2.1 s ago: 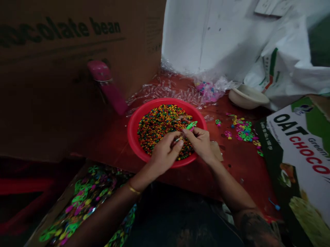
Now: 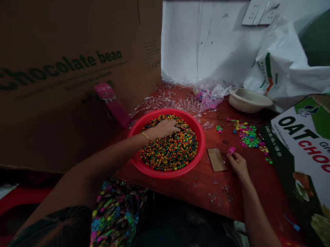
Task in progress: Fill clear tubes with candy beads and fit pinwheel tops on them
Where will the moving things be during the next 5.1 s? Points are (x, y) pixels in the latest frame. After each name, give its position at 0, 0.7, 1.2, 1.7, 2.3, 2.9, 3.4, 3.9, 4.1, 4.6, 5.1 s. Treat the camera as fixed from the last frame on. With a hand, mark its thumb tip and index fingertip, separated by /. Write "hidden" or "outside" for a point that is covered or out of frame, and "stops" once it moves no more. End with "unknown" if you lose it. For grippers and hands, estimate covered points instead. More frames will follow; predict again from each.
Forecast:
pink pinwheel top: (232, 150) (205, 132) (188, 135) (184, 144) (190, 130) (187, 135) hidden hidden hidden hidden hidden
green pinwheel top: (219, 128) (219, 128) (219, 128) (219, 128) (219, 128) (219, 128) (219, 130) (218, 132) (223, 137) (227, 138) (195, 132)
clear candy tube: (178, 127) (168, 152) (169, 153) (173, 158) (175, 148) (179, 150) hidden hidden hidden hidden hidden
clear candy tube: hidden hidden hidden hidden hidden hidden hidden hidden (186, 129) (187, 126) (181, 146)
left hand: (174, 131)/(179, 131) (170, 146)/(175, 147) (171, 156)/(178, 151) (174, 162)/(178, 165) (180, 152)/(175, 148) (180, 152)/(172, 156) unknown
right hand: (227, 154)/(228, 156) (197, 139)/(194, 139) (180, 143)/(179, 143) (177, 157)/(179, 159) (181, 135)/(187, 145) (179, 138)/(184, 148) (204, 126)/(206, 127) (219, 136)/(220, 137) (221, 139)/(221, 143) (220, 138)/(218, 142) (188, 139)/(185, 137)

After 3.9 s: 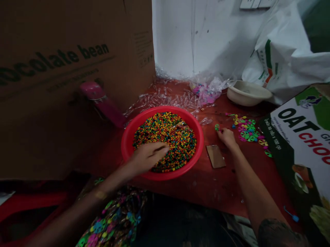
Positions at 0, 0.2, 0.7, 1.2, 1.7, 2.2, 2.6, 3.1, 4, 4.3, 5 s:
green pinwheel top: (217, 128) (222, 133) (226, 134) (194, 130) (191, 132) (193, 133) (193, 133) (194, 132) (192, 137) (186, 131) (177, 125)
clear candy tube: hidden (183, 127) (185, 124) (178, 146) (174, 143) (170, 141) (167, 146) (177, 140) (174, 153) (176, 143) (167, 152)
left hand: (166, 149)/(167, 149) (190, 129)/(188, 135) (190, 129)/(188, 126) (180, 154)/(183, 142) (157, 150)/(161, 152) (172, 150)/(174, 147) (166, 151)/(170, 147) (176, 149)/(180, 142) (175, 153)/(181, 150) (176, 151)/(178, 144) (176, 145)/(176, 154)
right hand: (218, 131)/(219, 132) (220, 135)/(220, 139) (219, 135)/(217, 139) (185, 139)/(182, 137) (184, 139)/(183, 138) (184, 140)/(183, 138) (184, 140)/(183, 138) (185, 139)/(185, 138) (183, 149)/(182, 147) (177, 141)/(180, 148) (174, 138)/(172, 144)

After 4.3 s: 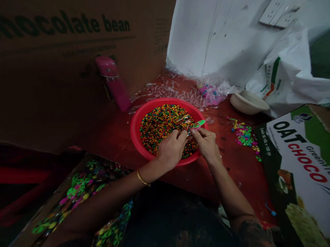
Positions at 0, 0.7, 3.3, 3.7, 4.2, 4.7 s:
green pinwheel top: (199, 123) (196, 116) hidden hidden hidden hidden
clear candy tube: (188, 134) (182, 139) hidden hidden hidden hidden
left hand: (188, 141)/(188, 135) (192, 134)/(188, 142) (160, 138)/(159, 134) (171, 145)/(169, 144) (178, 122)/(180, 122) (181, 121)/(182, 122)
right hand: (192, 131)/(191, 138) (194, 126)/(187, 133) (249, 138)/(245, 136) (244, 144)/(237, 142) unknown

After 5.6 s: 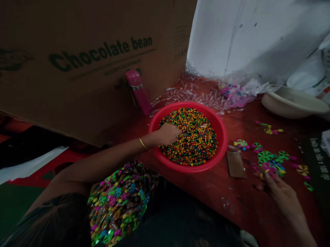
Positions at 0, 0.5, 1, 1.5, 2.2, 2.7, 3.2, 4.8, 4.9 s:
pink pinwheel top: (268, 169) (256, 153) (209, 123) (209, 126) (200, 123) (214, 123) (209, 129) hidden hidden
clear candy tube: (181, 134) (193, 129) (194, 138) (193, 138) (190, 139) (188, 133) (190, 142) hidden hidden
left hand: (179, 138)/(179, 137) (194, 138)/(197, 133) (196, 146)/(200, 144) (194, 142)/(198, 135) (198, 139)/(196, 138) (196, 138)/(190, 130) (194, 144)/(189, 138) (200, 122)/(208, 125) (202, 123)/(209, 126)
right hand: (262, 173)/(260, 178) (241, 154)/(239, 149) (200, 127)/(196, 128) (200, 132)/(194, 134) (196, 128)/(192, 133) (200, 126)/(195, 128) (200, 133)/(196, 137) (292, 176)/(292, 178) (291, 181)/(290, 182)

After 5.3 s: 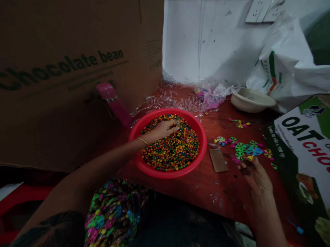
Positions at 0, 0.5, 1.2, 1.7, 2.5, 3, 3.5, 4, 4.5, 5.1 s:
blue pinwheel top: (255, 152) (193, 128) (187, 138) (192, 143) (195, 135) hidden hidden hidden hidden hidden
green pinwheel top: hidden hidden hidden hidden hidden hidden hidden (271, 163) (211, 131) (188, 132)
clear candy tube: (174, 126) (175, 144) (173, 153) (177, 156) (178, 159) hidden hidden hidden hidden hidden
clear candy tube: hidden hidden hidden hidden hidden hidden hidden (188, 134) (175, 144) (177, 151)
left hand: (179, 129)/(180, 126) (178, 142)/(182, 142) (176, 151)/(181, 151) (183, 157)/(185, 158) (180, 150)/(184, 156) unknown
right hand: (253, 157)/(248, 158) (187, 135)/(186, 132) (179, 146)/(178, 144) (183, 153)/(186, 156) (186, 141)/(192, 153) (200, 143)/(196, 147) (246, 159)/(248, 159) (261, 164)/(260, 165) (205, 136)/(204, 133) (182, 141)/(182, 142)

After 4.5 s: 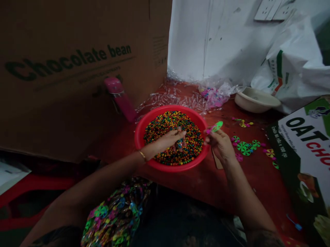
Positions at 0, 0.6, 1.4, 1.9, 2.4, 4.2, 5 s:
green pinwheel top: (217, 127) (194, 127) (195, 134) (200, 143) (201, 129) hidden hidden
clear candy tube: (180, 139) (183, 145) (187, 149) (187, 156) (186, 141) hidden hidden
small cardboard piece: (218, 160) (218, 160) (218, 160) (218, 160) (218, 160) (223, 151) hidden
red basin of candy beads: (173, 138) (173, 138) (173, 138) (173, 138) (173, 138) (173, 138) (155, 144)
left hand: (188, 133)/(186, 139) (189, 148)/(185, 154) (192, 155)/(190, 159) (192, 159)/(186, 164) (191, 146)/(186, 142) (127, 152)/(130, 157) (121, 151)/(121, 143)
right hand: (210, 132)/(209, 129) (189, 136)/(187, 137) (188, 144)/(189, 147) (187, 145)/(196, 151) (191, 130)/(197, 141) (221, 159)/(222, 157) unknown

